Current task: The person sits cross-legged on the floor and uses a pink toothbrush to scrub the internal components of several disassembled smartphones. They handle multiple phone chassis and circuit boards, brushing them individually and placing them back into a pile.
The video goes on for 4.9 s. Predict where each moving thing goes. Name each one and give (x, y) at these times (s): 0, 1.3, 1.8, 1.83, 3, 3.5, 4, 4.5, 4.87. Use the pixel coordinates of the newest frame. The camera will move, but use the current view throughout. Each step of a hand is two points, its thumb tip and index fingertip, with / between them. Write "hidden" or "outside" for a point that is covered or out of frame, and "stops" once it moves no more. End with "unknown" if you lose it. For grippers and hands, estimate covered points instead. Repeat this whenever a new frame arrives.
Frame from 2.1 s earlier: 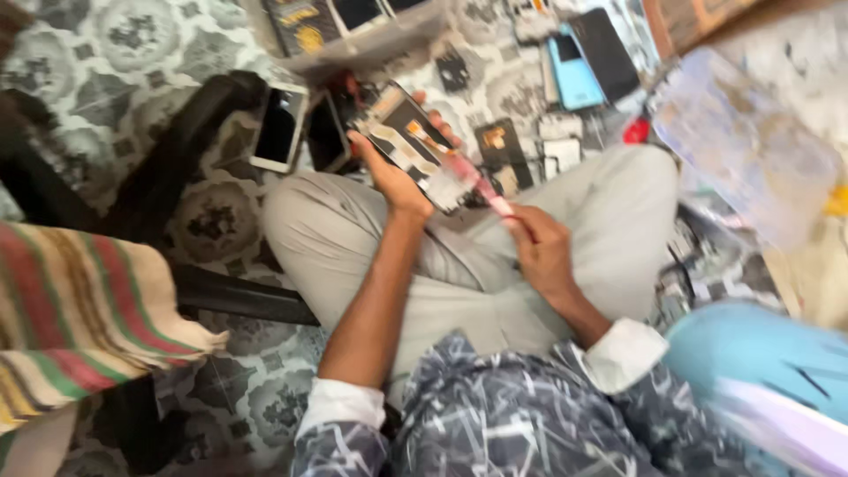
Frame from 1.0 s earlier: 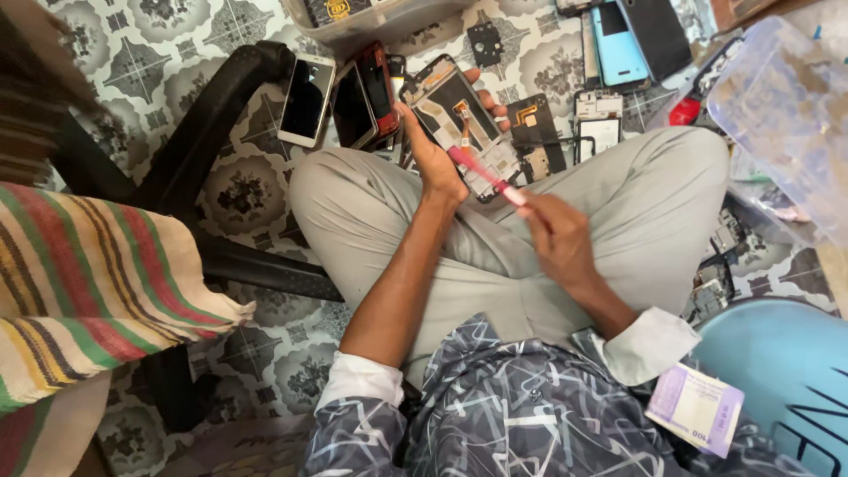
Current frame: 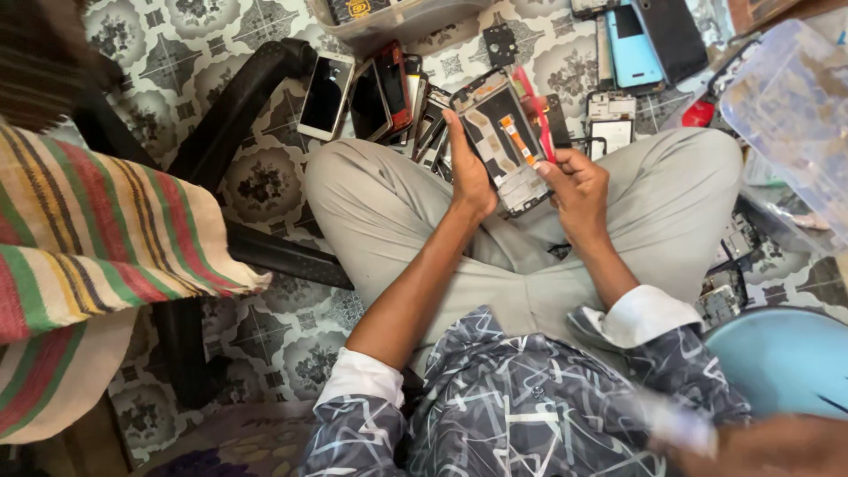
pink toothbrush: (545, 130) (573, 120) (582, 114) (583, 111) (536, 160) (538, 171) (521, 199) (515, 199) (532, 159)
silver phone chassis with orange flex cable: (501, 140) (531, 132) (533, 130) (534, 130) (481, 120) (465, 117) (457, 112) (452, 113) (459, 118)
left hand: (443, 113)/(507, 90) (487, 115)/(541, 108) (446, 130)/(448, 93) (442, 129)/(446, 94) (429, 107)/(498, 81) (412, 110)/(478, 71) (399, 108)/(462, 70) (398, 114)/(461, 68) (405, 111)/(470, 73)
right hand: (542, 165)/(541, 162) (564, 160)/(561, 160) (565, 163)/(565, 157) (566, 162)/(567, 157) (553, 195)/(550, 165) (558, 201)/(557, 207) (552, 224)/(536, 200) (543, 223)/(528, 198) (550, 201)/(542, 184)

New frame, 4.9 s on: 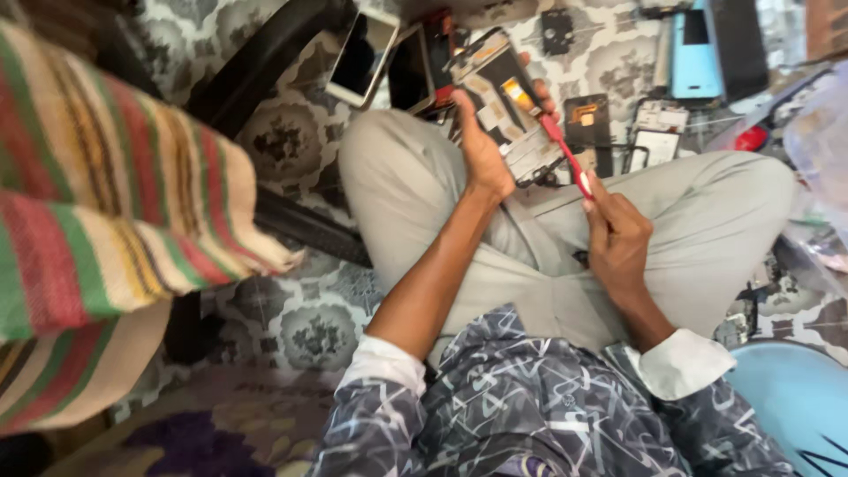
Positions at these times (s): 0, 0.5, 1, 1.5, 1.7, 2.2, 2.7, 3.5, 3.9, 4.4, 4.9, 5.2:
pink toothbrush: (574, 163) (604, 127) (532, 128) (543, 120) (547, 136) (563, 158) (564, 167) (577, 161) (572, 146) (545, 190) (561, 206) (591, 183)
silver phone chassis with orange flex cable: (507, 107) (525, 107) (536, 112) (537, 116) (537, 118) (524, 107) (523, 109) (514, 106) (513, 111) (509, 104) (501, 108) (502, 109)
left hand: (451, 90)/(528, 59) (472, 88)/(549, 64) (483, 95)/(558, 74) (485, 98)/(558, 74) (487, 95)/(559, 77) (469, 91)/(548, 69) (466, 89)/(548, 69) (458, 92)/(534, 66) (453, 97)/(529, 63) (451, 96)/(528, 64) (440, 100)/(516, 59) (443, 99)/(519, 60)
right hand: (585, 211)/(579, 192) (613, 173)/(622, 141) (546, 174)/(549, 140) (569, 159)/(561, 135) (569, 173)/(564, 171) (579, 192)/(578, 162) (585, 202)/(582, 172) (590, 199)/(592, 165) (588, 185)/(591, 152) (568, 226)/(561, 205) (586, 236)/(576, 233) (607, 222)/(605, 199)

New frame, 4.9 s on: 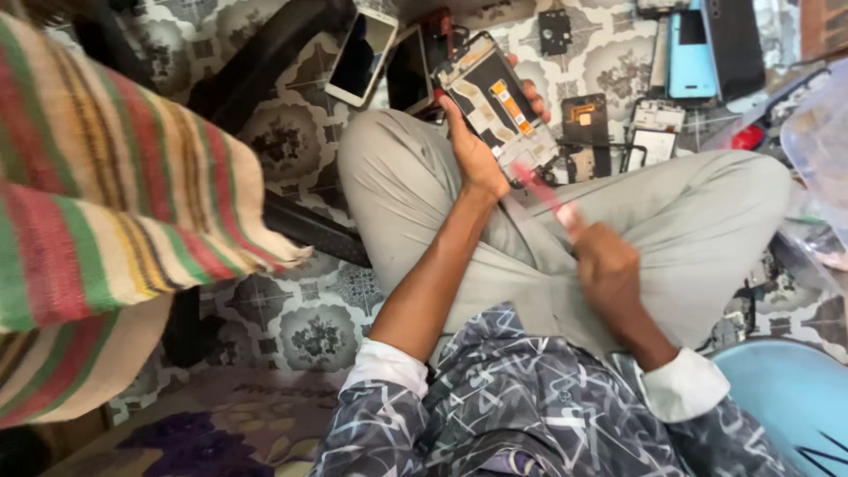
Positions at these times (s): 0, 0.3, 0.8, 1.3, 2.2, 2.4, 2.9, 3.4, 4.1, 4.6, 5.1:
pink toothbrush: (556, 205) (586, 182) (554, 213) (555, 215) (525, 146) (518, 125) (543, 100) (561, 97) (586, 116) (599, 193) (582, 205)
silver phone chassis with orange flex cable: (497, 107) (497, 109) (499, 108) (501, 111) (510, 122) (511, 120) (527, 127) (536, 130) (541, 129) (540, 128) (500, 116)
left hand: (436, 100)/(511, 60) (439, 99)/(514, 60) (437, 98)/(514, 67) (446, 98)/(513, 69) (468, 112)/(519, 84) (470, 114)/(520, 85) (489, 110)/(528, 82) (491, 111)/(545, 95) (489, 107)/(567, 104) (487, 101)/(572, 103) (442, 106)/(515, 68)
right hand: (581, 234)/(572, 232) (602, 221)/(600, 198) (570, 241)/(567, 211) (572, 247)/(569, 216) (547, 189)/(547, 155) (540, 166)/(539, 129) (559, 139)/(562, 104) (578, 138)/(579, 104) (600, 157)/(605, 124) (610, 233)/(614, 202) (597, 240)/(598, 212)

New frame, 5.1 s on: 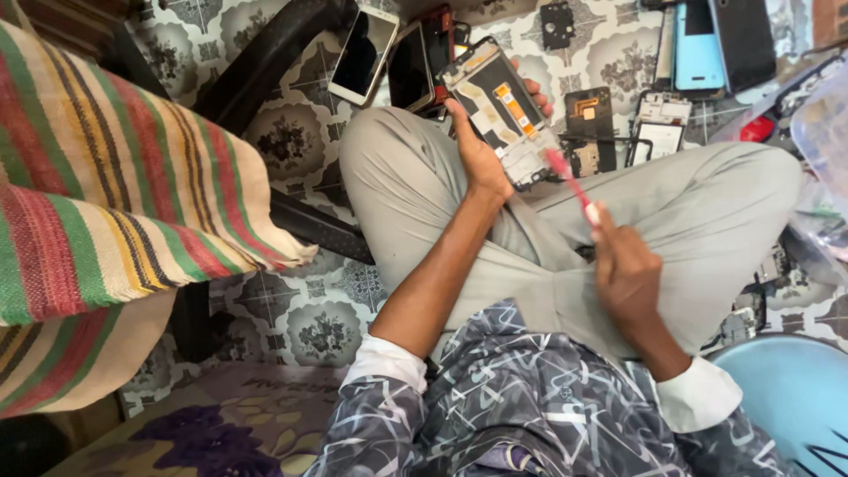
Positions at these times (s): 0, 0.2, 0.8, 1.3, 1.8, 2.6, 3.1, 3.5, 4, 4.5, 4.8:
pink toothbrush: (584, 199) (554, 215) (571, 174) (569, 174) (543, 168) (554, 205) (559, 212) (580, 176) (573, 169) (585, 176) (581, 188)
silver phone chassis with orange flex cable: (501, 111) (501, 110) (511, 115) (512, 113) (523, 113) (499, 106) (496, 110) (496, 110) (501, 112) (500, 109) (492, 109)
left hand: (443, 103)/(515, 63) (441, 105)/(511, 64) (452, 106)/(525, 72) (455, 102)/(529, 65) (468, 103)/(544, 71) (441, 99)/(516, 62) (435, 103)/(509, 63) (436, 106)/(509, 67) (443, 108)/(514, 65) (440, 103)/(509, 67) (433, 103)/(502, 67)
right hand: (600, 235)/(601, 206) (576, 246)/(573, 221) (585, 208)/(585, 225) (585, 208)/(584, 212) (565, 202)/(563, 178) (579, 237)/(575, 238) (581, 238)/(577, 237) (597, 218)/(594, 193) (587, 210)/(585, 190) (601, 218)/(600, 191) (595, 224)/(592, 198)

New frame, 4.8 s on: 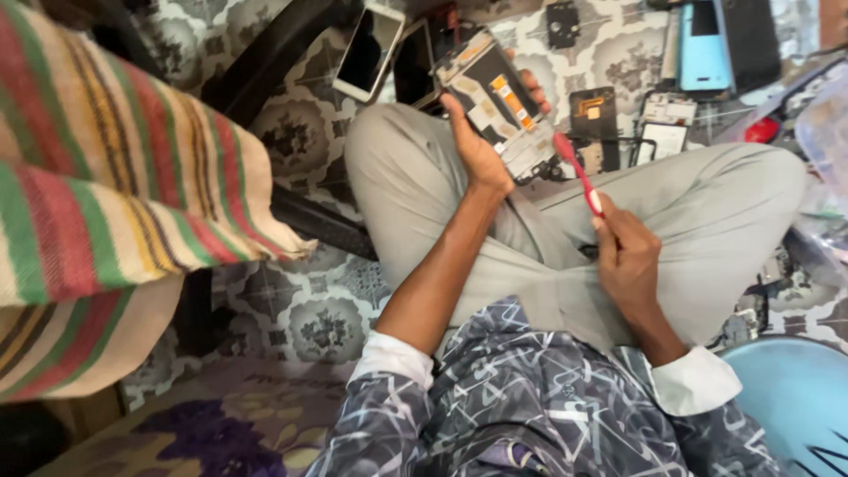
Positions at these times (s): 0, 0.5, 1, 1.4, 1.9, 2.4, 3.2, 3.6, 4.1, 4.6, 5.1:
pink toothbrush: (587, 186) (578, 188) (645, 166) (647, 160) (825, 85) (774, 18) (761, 23) (802, 17) (570, 117) (614, 170) (609, 149)
silver phone chassis with orange flex cable: (498, 105) (508, 107) (457, 76) (353, 30) (378, 67) (380, 68) (344, 67) stops
dark phone back cover: (749, 42) (749, 42) (749, 42) (749, 42) (749, 42) (739, 27) (728, 34) (747, 32) (563, 90) (558, 106) (561, 117)
left hand: (439, 98)/(509, 63) (450, 96)/(520, 65) (460, 64)/(462, 53) outside (372, 61)/(369, 60) (381, 55)/(375, 65) (499, 23)/outside (511, 42)/(499, 12) (547, 65)/(587, 67) (499, 52)/(596, 46) (501, 66)/(593, 58)
right hand: (600, 222)/(597, 196) (599, 221)/(596, 222) (634, 207)/(640, 183) (637, 203)/(635, 185) (771, 112)/(761, 126) (726, 54)/(767, 36) (706, 67)/(777, 33) (763, 42)/(791, 35) (565, 127)/(576, 122) (623, 209)/(627, 182) (622, 193)/(623, 163)

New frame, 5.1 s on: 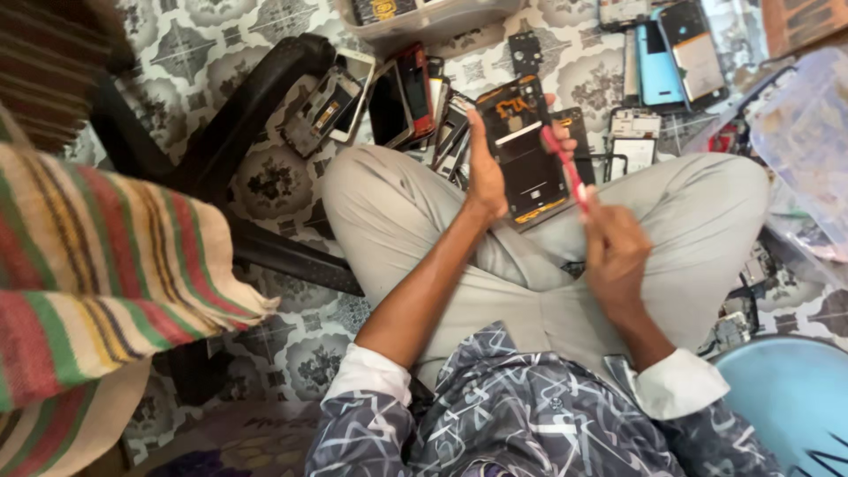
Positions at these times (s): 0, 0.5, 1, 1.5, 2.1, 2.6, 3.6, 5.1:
pink toothbrush: (574, 179) (550, 155) (532, 166) (528, 166) (563, 137) (563, 148) (547, 147) (529, 184)
right hand: (591, 220)/(589, 192) (567, 193)/(563, 179) (553, 202)/(546, 180) (551, 204)/(545, 177) (575, 179)/(578, 150) (578, 190)/(576, 162) (569, 181)/(560, 167) (546, 219)/(545, 187)

